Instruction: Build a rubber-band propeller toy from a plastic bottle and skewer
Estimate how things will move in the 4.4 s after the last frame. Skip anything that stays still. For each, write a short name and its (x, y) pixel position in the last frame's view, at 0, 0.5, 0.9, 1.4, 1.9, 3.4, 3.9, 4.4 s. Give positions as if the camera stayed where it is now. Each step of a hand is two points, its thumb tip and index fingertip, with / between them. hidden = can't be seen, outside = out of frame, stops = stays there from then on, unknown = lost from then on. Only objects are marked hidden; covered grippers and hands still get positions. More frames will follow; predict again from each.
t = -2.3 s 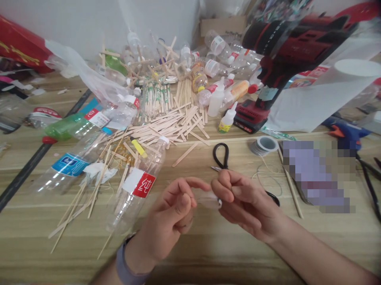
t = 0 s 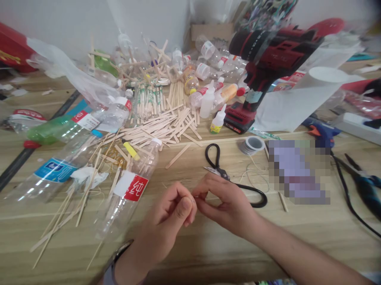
clear bottle with red-white label and skewer: (129, 191) (129, 191) (129, 191) (129, 191) (129, 191) (139, 181) (172, 168) (175, 165)
small white plastic ring: hidden hidden hidden (204, 194) (205, 191) (202, 165) stops
left hand: (190, 198)/(189, 217) (194, 205)/(201, 220) (191, 199)/(190, 219) (197, 202)/(191, 222) (191, 196)/(192, 214) unknown
right hand: (195, 198)/(193, 203) (192, 200)/(194, 204) (199, 198)/(198, 203) (202, 201)/(199, 204) (204, 191)/(200, 195) (113, 236)/(112, 236) (175, 219)/(168, 216) (170, 225)/(166, 217)

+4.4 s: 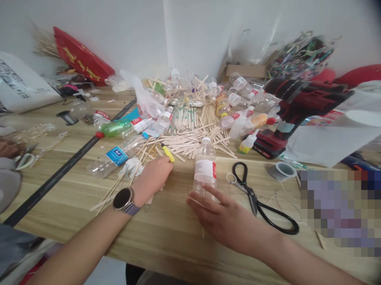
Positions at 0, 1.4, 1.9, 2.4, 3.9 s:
yellow rubber band: hidden (227, 278) (219, 262) (206, 237) (211, 232)
left hand: (169, 165)/(173, 174) (220, 258)/(202, 272) (205, 242)/(207, 252) (199, 239)/(209, 237) (193, 221)/(198, 233)
right hand: (199, 223)/(194, 215) (231, 277)/outside (215, 268)/(210, 266) (204, 229)/(199, 244) (207, 229)/(204, 239)

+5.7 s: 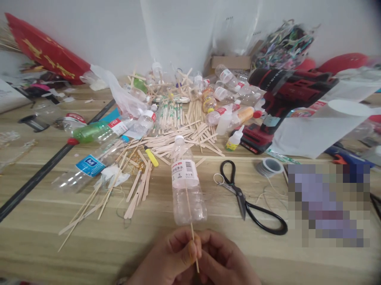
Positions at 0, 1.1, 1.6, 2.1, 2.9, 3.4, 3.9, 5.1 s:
clear bottle with red-white label and skewer: (186, 180) (182, 179) (181, 180) (184, 175) (174, 182) (192, 177) (192, 179) (194, 181)
yellow rubber band: (195, 245) (199, 250) (197, 259) (195, 234) (189, 245) (191, 245) (194, 242) (194, 245)
left hand: (198, 242)/(193, 257) (194, 231)/(189, 255) (194, 233)/(192, 254) (187, 250)/(190, 248) (190, 252)/(186, 276) (201, 245)/(196, 253) (201, 245)/(188, 252) (198, 240)/(196, 256)

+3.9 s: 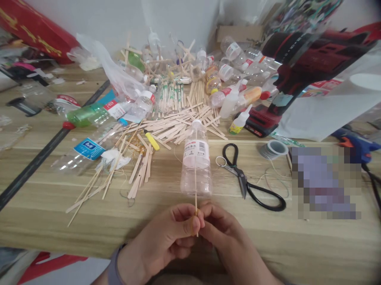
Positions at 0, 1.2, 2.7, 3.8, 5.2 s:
clear bottle with red-white label and skewer: (196, 159) (198, 162) (192, 157) (187, 157) (190, 157)
left hand: (205, 220)/(192, 226) (201, 216)/(199, 229) (208, 215)/(202, 236) (208, 215)/(196, 220) (206, 212)/(199, 223)

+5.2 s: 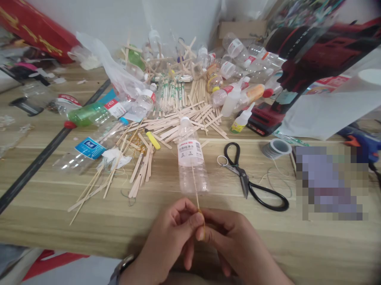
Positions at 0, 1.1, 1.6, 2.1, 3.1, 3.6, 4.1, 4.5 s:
clear bottle with red-white label and skewer: (191, 157) (188, 161) (179, 160) (177, 157) (187, 152) (194, 157) (210, 152) (201, 152)
left hand: (207, 212)/(200, 223) (199, 218)/(198, 234) (215, 217)/(207, 228) (206, 213)/(195, 219) (207, 214)/(196, 223) (207, 219)/(197, 228) (197, 218)/(209, 218) (195, 217)/(188, 229)
right hand: (189, 230)/(185, 232) (200, 216)/(198, 230) (200, 217)/(208, 238) (193, 217)/(194, 220) (207, 212)/(226, 245) (195, 235)/(215, 255) (194, 211)/(207, 233) (200, 214)/(207, 231)

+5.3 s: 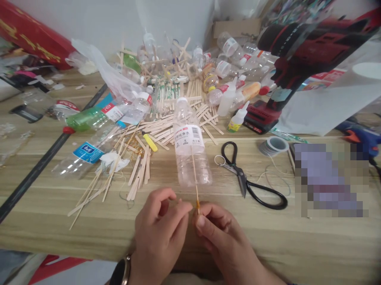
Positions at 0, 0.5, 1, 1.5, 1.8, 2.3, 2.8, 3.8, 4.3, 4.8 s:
clear bottle with red-white label and skewer: (190, 144) (179, 152) (187, 147) (188, 155) (182, 155) (168, 161) (172, 163) (184, 157) (187, 159) (187, 159)
yellow rubber band: (195, 205) (191, 213) (194, 211) (196, 206) (197, 207) (201, 212) (200, 221) (198, 216) stops
left hand: (178, 205)/(191, 208) (183, 213)/(179, 230) (204, 216)/(201, 222) (205, 209)/(198, 221) (207, 207)/(201, 218) (206, 207)/(199, 218) (203, 219)/(196, 228) (201, 213)/(195, 228) (195, 218)/(196, 230) (190, 211)/(194, 214)
right hand: (195, 215)/(198, 226) (190, 221)/(198, 240) (190, 220)/(197, 245) (197, 216)/(196, 228) (200, 211)/(208, 226) (208, 211)/(215, 225) (206, 220)/(217, 247) (194, 220)/(205, 240) (194, 222)/(204, 241) (195, 225)/(205, 241)

